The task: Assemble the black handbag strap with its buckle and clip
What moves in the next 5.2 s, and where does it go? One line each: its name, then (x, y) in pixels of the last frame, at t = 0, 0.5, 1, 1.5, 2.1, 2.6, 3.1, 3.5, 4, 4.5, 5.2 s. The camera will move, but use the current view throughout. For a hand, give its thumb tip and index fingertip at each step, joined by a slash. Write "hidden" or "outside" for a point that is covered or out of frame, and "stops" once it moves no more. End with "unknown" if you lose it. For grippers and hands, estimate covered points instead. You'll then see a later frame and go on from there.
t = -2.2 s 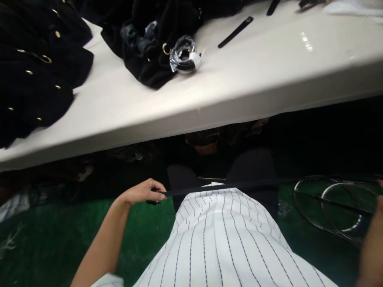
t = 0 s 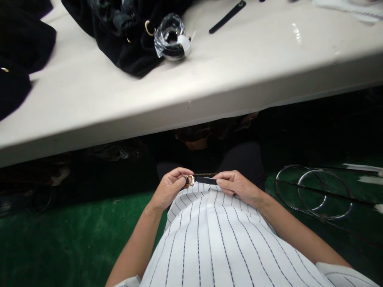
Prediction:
black handbag strap with gold buckle and clip: (205, 180) (206, 178) (206, 179) (203, 177) (197, 177) (197, 177) (200, 178) (198, 178) (199, 182) (213, 170) (220, 174)
left hand: (188, 177)/(192, 174) (193, 177)/(197, 172) (200, 181)/(203, 173) (192, 175)/(193, 168) (200, 183)/(201, 173) (192, 180)/(194, 172) (189, 180)/(190, 171) (194, 182)/(197, 172) (206, 189)/(209, 177) (216, 180)/(212, 171) (215, 180)/(217, 172)
right hand: (217, 181)/(211, 184) (216, 179)/(212, 183) (212, 178)/(209, 184) (214, 173)/(205, 174) (214, 176)/(207, 169) (220, 171)/(209, 173) (229, 169)/(217, 165) (228, 176)/(217, 164) (219, 181)/(210, 174) (213, 175)/(215, 173) (221, 172)/(217, 176)

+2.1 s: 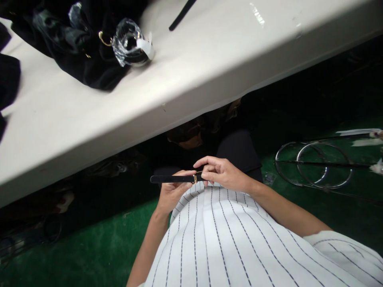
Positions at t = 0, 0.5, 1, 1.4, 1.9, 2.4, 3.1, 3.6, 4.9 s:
black handbag strap with gold buckle and clip: (187, 179) (185, 179) (188, 179) (186, 180) (188, 184) (200, 168) (208, 170) (208, 169) (192, 186)
left hand: (191, 183)/(191, 173) (180, 183)/(180, 174) (179, 183)/(178, 174) (183, 184)/(185, 173) (196, 189)/(197, 177) (205, 178)/(201, 169) (203, 178)/(206, 170) (202, 177)/(205, 171) (195, 174)/(197, 173)
right hand: (201, 175)/(194, 168) (205, 169)/(197, 172) (214, 165)/(203, 163) (214, 172)/(203, 162) (206, 178)/(197, 173) (201, 173)/(204, 170) (207, 169)/(206, 173) (207, 172)/(206, 172) (206, 183)/(198, 180)

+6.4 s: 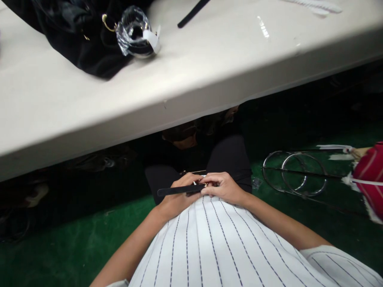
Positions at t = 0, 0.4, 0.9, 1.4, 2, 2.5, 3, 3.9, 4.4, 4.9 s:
black handbag strap with gold buckle and clip: (190, 189) (192, 188) (193, 183) (192, 191) (187, 190) (200, 188) (201, 189) (199, 190) (198, 190) (196, 193)
left hand: (204, 193)/(205, 182) (202, 195)/(200, 189) (198, 191)/(198, 183) (200, 195)/(201, 189) stops
right hand: (201, 193)/(199, 186) (203, 193)/(202, 187) (204, 188)/(199, 180) (202, 178)/(194, 178) (193, 194)/(180, 184) (208, 185)/(217, 185) (208, 184)/(216, 186) (204, 185)/(206, 184) (204, 187)/(204, 185) (204, 192)/(208, 193)

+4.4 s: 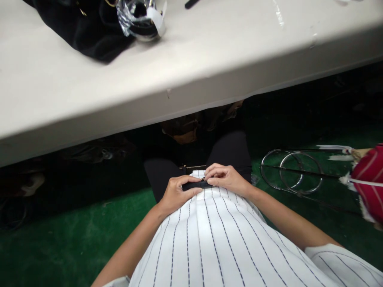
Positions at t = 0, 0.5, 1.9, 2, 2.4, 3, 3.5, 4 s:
black handbag strap with gold buckle and clip: (199, 184) (198, 187) (196, 185) (196, 186) (192, 188) (194, 184) (189, 186) (186, 183)
left hand: (202, 190)/(201, 182) (202, 193)/(202, 184) (203, 191)/(203, 183) (203, 191)/(203, 182) (204, 192)/(204, 187) (198, 189)/(196, 180) (191, 192)/(192, 176) (187, 188)/(186, 172)
right hand: (206, 181)/(206, 179) (207, 186)/(210, 187) (203, 183)/(198, 183) (203, 184)/(198, 182) (194, 186)/(204, 181) (202, 183)/(199, 180) (198, 184)/(195, 180) (195, 186)/(189, 178)

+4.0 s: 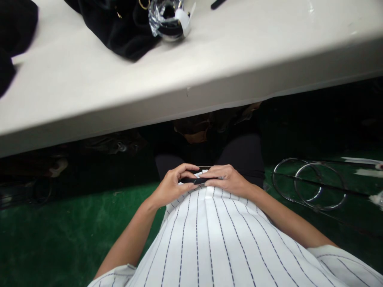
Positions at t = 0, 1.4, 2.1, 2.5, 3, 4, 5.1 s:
black handbag strap with gold buckle and clip: (197, 180) (199, 159) (199, 162) (196, 167) (198, 167) (187, 178) (198, 176)
left hand: (198, 185)/(198, 170) (173, 172)/(174, 164) (175, 165)/(177, 159) (169, 164)/(170, 158) (174, 176)/(178, 170) (180, 182)/(174, 178) (185, 182)/(190, 177)
right hand: (206, 184)/(200, 176) (227, 156)/(222, 155) (230, 161)/(224, 158) (230, 166)/(227, 165) (229, 166)/(224, 164) (192, 180)/(185, 175) (211, 168)/(200, 168)

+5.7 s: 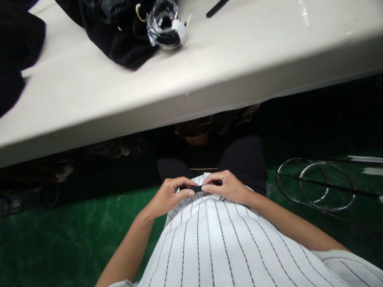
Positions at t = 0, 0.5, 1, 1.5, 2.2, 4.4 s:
black handbag strap with gold buckle and clip: (197, 188) (199, 190) (197, 185) (191, 180) (198, 176) outside
left hand: (195, 192)/(197, 187) (200, 194)/(197, 186) (190, 184)/(192, 178) (161, 172)/(172, 175) (180, 188)/(185, 182) unknown
right hand: (202, 188)/(202, 189) (205, 186)/(208, 195) (207, 181)/(210, 188) (220, 172)/(221, 178) (217, 170)/(219, 176) outside

